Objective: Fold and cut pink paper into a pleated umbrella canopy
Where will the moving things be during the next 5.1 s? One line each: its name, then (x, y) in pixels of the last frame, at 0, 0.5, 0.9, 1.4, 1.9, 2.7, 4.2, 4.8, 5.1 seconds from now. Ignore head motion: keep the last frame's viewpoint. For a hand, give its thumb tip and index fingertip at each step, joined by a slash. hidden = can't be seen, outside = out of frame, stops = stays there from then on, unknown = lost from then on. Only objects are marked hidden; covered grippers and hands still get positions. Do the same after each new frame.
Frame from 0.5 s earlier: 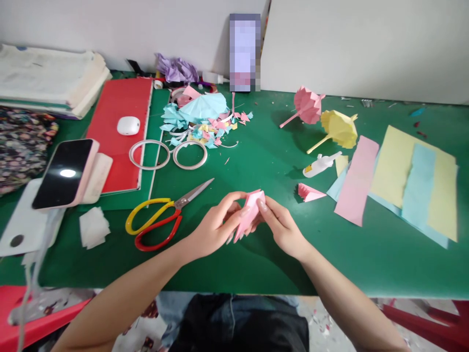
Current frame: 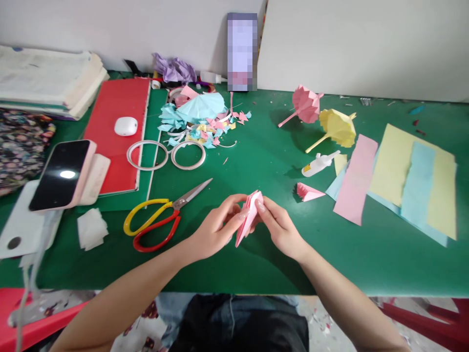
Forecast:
folded pink paper cone: (249, 216) (249, 216) (246, 209) (248, 213) (252, 219) (249, 226) (247, 245) (246, 238) (241, 230)
left hand: (246, 212)/(252, 201) (244, 210)/(253, 200) (242, 216)/(246, 195) (247, 216)/(249, 202) (240, 214)/(238, 225) (241, 217)/(246, 212) (239, 220)/(241, 216) (239, 213)/(246, 211) (238, 210)/(247, 207)
right hand: (257, 204)/(248, 215) (258, 203)/(250, 216) (252, 205)/(248, 218) (252, 206)/(251, 220) (250, 222)/(241, 212) (252, 221)/(247, 212) (264, 258)/(255, 222) (248, 207)/(248, 238) (247, 205)/(244, 230)

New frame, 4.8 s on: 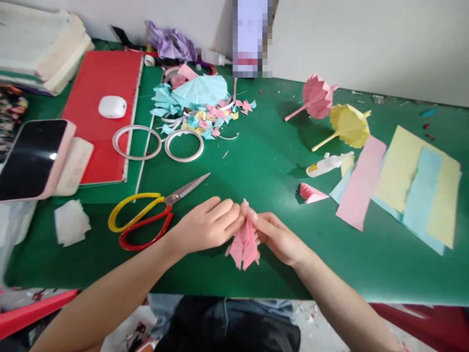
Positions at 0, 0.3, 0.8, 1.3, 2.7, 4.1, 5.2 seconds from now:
folded pink paper cone: (245, 242) (240, 234) (247, 227) (246, 227) (250, 230) stops
left hand: (238, 214)/(246, 213) (237, 210)/(247, 207) (251, 216)/(256, 206) (248, 210)/(261, 204) (250, 214)/(264, 203) (257, 230)/(240, 232) (250, 220)/(242, 226)
right hand: (250, 209)/(247, 243) (248, 207)/(243, 234) (251, 208)/(243, 228) (254, 209)/(245, 233) (254, 213)/(255, 235) (255, 210)/(257, 232) (256, 209)/(261, 231)

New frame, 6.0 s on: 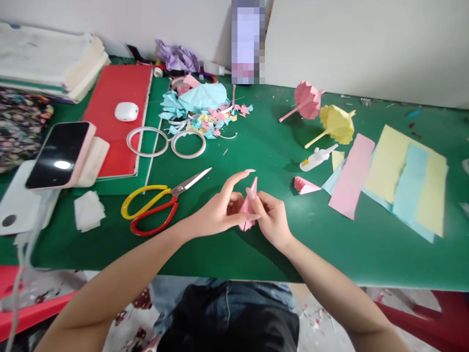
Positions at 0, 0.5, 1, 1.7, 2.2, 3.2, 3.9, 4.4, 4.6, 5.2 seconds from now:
folded pink paper cone: (248, 208) (247, 203) (242, 201) (246, 197) (241, 185) (230, 192) (231, 196) (231, 196) (231, 195) (234, 192)
left hand: (253, 215)/(250, 173) (242, 211)/(249, 176) (241, 202)/(237, 211) (231, 199)/(241, 196) (234, 193)/(237, 182) (244, 203)/(242, 204) (242, 205)/(240, 209) (241, 205)/(239, 210) (242, 205)/(236, 212) (241, 200)/(236, 212)
right hand: (248, 193)/(256, 214) (242, 205)/(238, 206) (258, 191)/(250, 195) (278, 176)/(246, 189) (251, 199)/(249, 179) (245, 214)/(239, 196) (241, 225)/(240, 201) (241, 226)/(241, 201) (241, 226)/(241, 201) (242, 221)/(242, 197)

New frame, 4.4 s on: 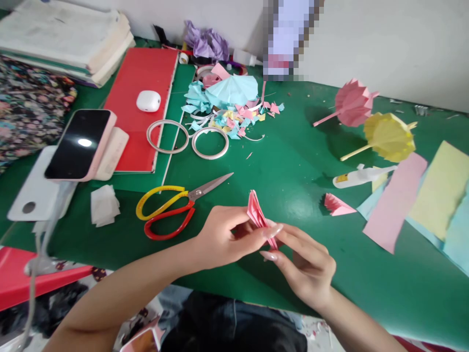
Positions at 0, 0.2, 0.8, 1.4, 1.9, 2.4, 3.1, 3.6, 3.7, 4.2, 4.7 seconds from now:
folded pink paper cone: (259, 217) (260, 217) (264, 214) (268, 214) (270, 213) (278, 212) (268, 210) (267, 217) (268, 225) (270, 230) (273, 229)
left hand: (273, 233)/(269, 237) (273, 233)/(266, 240) (275, 228)/(266, 240) (274, 227)/(266, 234) (269, 220)/(258, 240) (269, 222)/(266, 234) (261, 209)/(247, 219) (272, 233)/(263, 231) (274, 236)/(264, 234) (275, 246)/(260, 238) (279, 238)/(260, 245)
right hand: (268, 254)/(276, 231) (268, 253)/(276, 231) (270, 249)/(276, 225) (273, 244)/(275, 221) (281, 237)/(278, 217) (279, 235)/(276, 218) (268, 228)/(258, 224) (274, 227)/(268, 243) (274, 228)/(266, 244) (267, 235)/(264, 251) (272, 239)/(273, 264)

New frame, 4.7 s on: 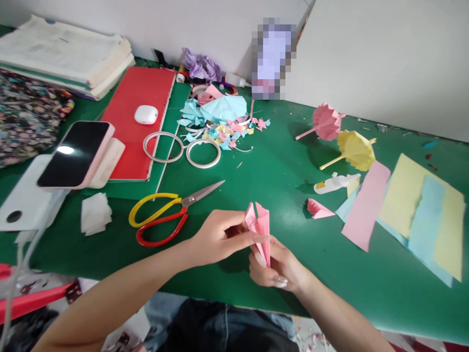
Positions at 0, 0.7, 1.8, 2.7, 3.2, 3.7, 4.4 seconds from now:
folded pink paper cone: (259, 229) (257, 215) (248, 217) (294, 194) (213, 273) (211, 347) (316, 204)
scissors with red and yellow handles: (178, 206) (178, 206) (178, 206) (182, 208) hidden hidden (214, 234)
left hand: (264, 237)/(248, 244) (260, 233)/(248, 232) (258, 206)/(250, 213) (174, 221)/(176, 208) unknown
right hand: (259, 238)/(260, 261) (263, 225)/(258, 235) (251, 226)/(240, 226) (306, 206)/(276, 207) (236, 307)/(206, 281) outside (337, 230)/(294, 212)

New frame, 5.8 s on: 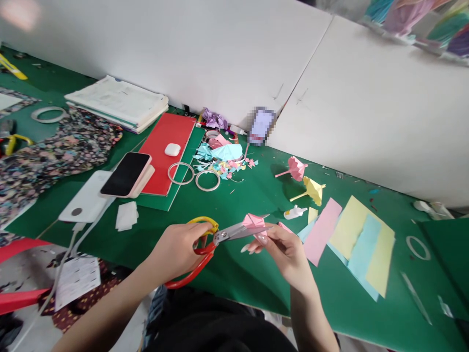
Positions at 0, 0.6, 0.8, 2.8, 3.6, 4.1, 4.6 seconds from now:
folded pink paper cone: (256, 226) (254, 222) (253, 220) (240, 181) (238, 187) (240, 190) (240, 191)
scissors with red and yellow handles: (214, 240) (212, 238) (213, 237) hidden (212, 196) (215, 198) (217, 193)
right hand: (260, 235)/(250, 237) (259, 232)/(250, 234) (259, 231)/(250, 232) (241, 185)/(236, 184) (237, 188)/(233, 189) (238, 192)/(233, 191) (237, 192)/(234, 193)

